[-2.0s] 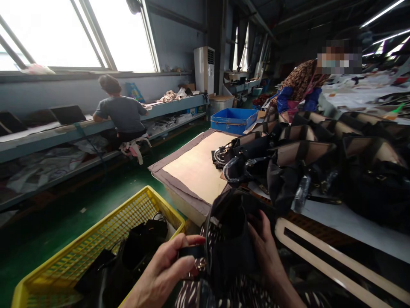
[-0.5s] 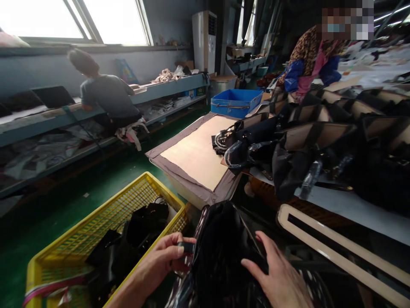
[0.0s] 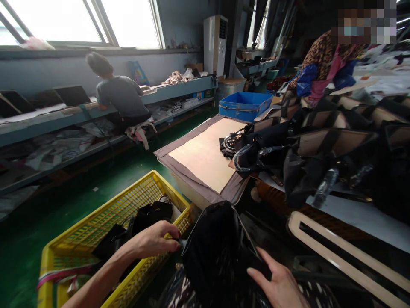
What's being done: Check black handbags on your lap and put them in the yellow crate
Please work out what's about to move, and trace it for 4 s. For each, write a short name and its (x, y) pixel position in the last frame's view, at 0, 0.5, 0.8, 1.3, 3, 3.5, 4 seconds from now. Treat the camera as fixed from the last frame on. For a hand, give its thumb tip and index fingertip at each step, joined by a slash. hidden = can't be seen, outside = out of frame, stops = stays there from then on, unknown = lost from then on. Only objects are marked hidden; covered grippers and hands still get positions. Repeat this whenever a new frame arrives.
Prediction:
black handbag with plastic-wrapped handles: (221, 261) (220, 261) (238, 266) (237, 269) hidden hidden (246, 236)
left hand: (177, 246)/(180, 243) (218, 227)/(227, 197) (212, 217)/(225, 217) (215, 232)/(225, 224) unknown
right hand: (252, 264)/(249, 247) (254, 261)/(249, 245) (276, 260)/(266, 248) (273, 266)/(260, 258) unknown

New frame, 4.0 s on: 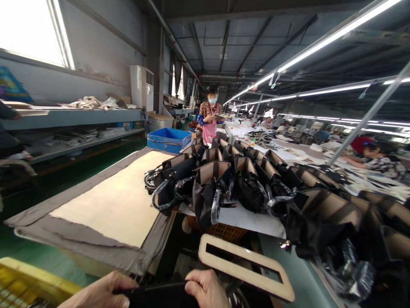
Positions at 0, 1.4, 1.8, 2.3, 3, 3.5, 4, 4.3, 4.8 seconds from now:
black handbag with plastic-wrapped handles: (160, 298) outside outside outside outside outside outside outside outside
right hand: (190, 285)/(184, 291) (183, 282)/(184, 280) (183, 281)/(184, 278) (181, 280)/(177, 273) (172, 282)/(173, 278) (145, 291)/(142, 298) (143, 287)/(142, 296) (147, 282)/(150, 292) (152, 290)/(150, 283)

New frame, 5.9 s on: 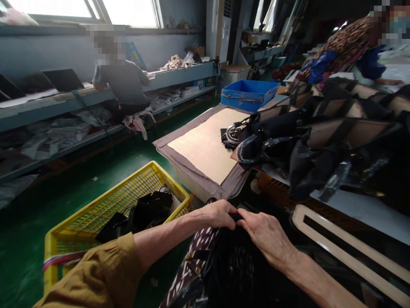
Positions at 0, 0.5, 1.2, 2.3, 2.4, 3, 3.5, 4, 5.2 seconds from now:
black handbag with plastic-wrapped handles: (237, 269) (235, 271) (238, 235) (232, 248) (233, 248) (233, 252) (235, 252) (234, 255) (230, 259)
left hand: (233, 229)/(233, 226) (231, 231)/(239, 215) (216, 216)/(218, 214) (220, 217)/(216, 221) (222, 218)/(219, 221) (223, 220)/(221, 224) (218, 211)/(219, 218) (213, 221)/(212, 224) (210, 223)/(209, 227)
right hand: (242, 222)/(238, 216) (237, 218)/(231, 217) (244, 200)/(248, 209) (236, 213)/(242, 221) (235, 214)/(243, 221) (231, 215)/(240, 225) (230, 215)/(238, 226) (230, 216)/(238, 227) (219, 219)/(229, 230)

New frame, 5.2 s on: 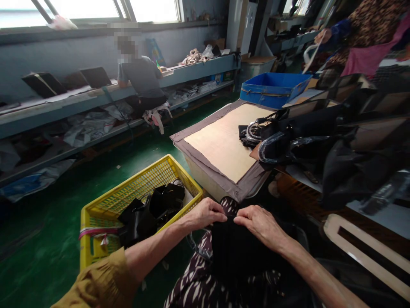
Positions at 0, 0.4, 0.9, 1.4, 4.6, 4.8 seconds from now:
black handbag with plastic-wrapped handles: (247, 258) (247, 258) (250, 258) (244, 258) (246, 249) (244, 242)
left hand: (227, 219)/(225, 223) (228, 220)/(226, 222) (235, 225)/(222, 224) (244, 221)/(236, 217) (225, 197)/(238, 198) (221, 195)/(234, 195)
right hand: (236, 217)/(246, 229) (236, 216)/(242, 228) (246, 215)/(252, 225) (247, 207)/(250, 217) unknown

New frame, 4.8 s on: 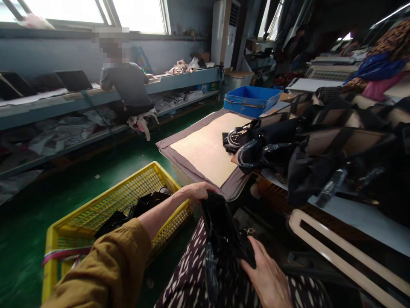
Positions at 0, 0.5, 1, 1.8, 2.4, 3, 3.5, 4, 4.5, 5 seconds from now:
black handbag with plastic-wrapped handles: (225, 244) (223, 254) (225, 254) (229, 255) (231, 252) (232, 252) (226, 253) (225, 254) (227, 254) (228, 251)
left hand: (205, 200)/(217, 199) (190, 211)/(204, 211) (209, 219)/(221, 209) (211, 212)/(209, 214) (215, 211)/(213, 213) (216, 211)/(215, 213) (219, 213)/(218, 216) (220, 211)/(219, 214) (222, 211)/(220, 214) (216, 221)/(219, 192)
right hand: (247, 259)/(247, 236) (253, 266)/(251, 238) (251, 267)/(248, 241) (256, 240)/(252, 235) (254, 229)/(251, 229) (255, 227)/(252, 223) (242, 220)/(239, 220) (242, 219)/(241, 227) (239, 218)/(240, 226) (232, 212)/(230, 217)

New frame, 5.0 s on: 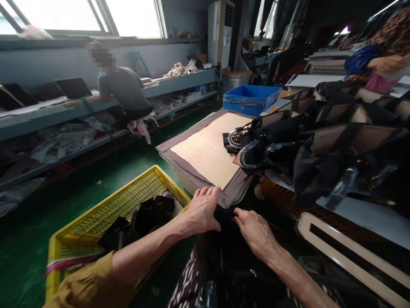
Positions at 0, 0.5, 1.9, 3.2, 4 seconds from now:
black handbag with plastic-wrapped handles: (234, 261) (233, 264) (225, 266) (227, 264) (237, 240)
left hand: (220, 228)/(222, 197) (209, 221)/(220, 219) (211, 212)/(211, 215) (216, 211)/(225, 213) (211, 216)/(210, 200)
right hand: (237, 217)/(235, 222) (247, 219)/(247, 227) (240, 219)/(240, 222) (228, 213)/(227, 219) (231, 190)/(231, 193)

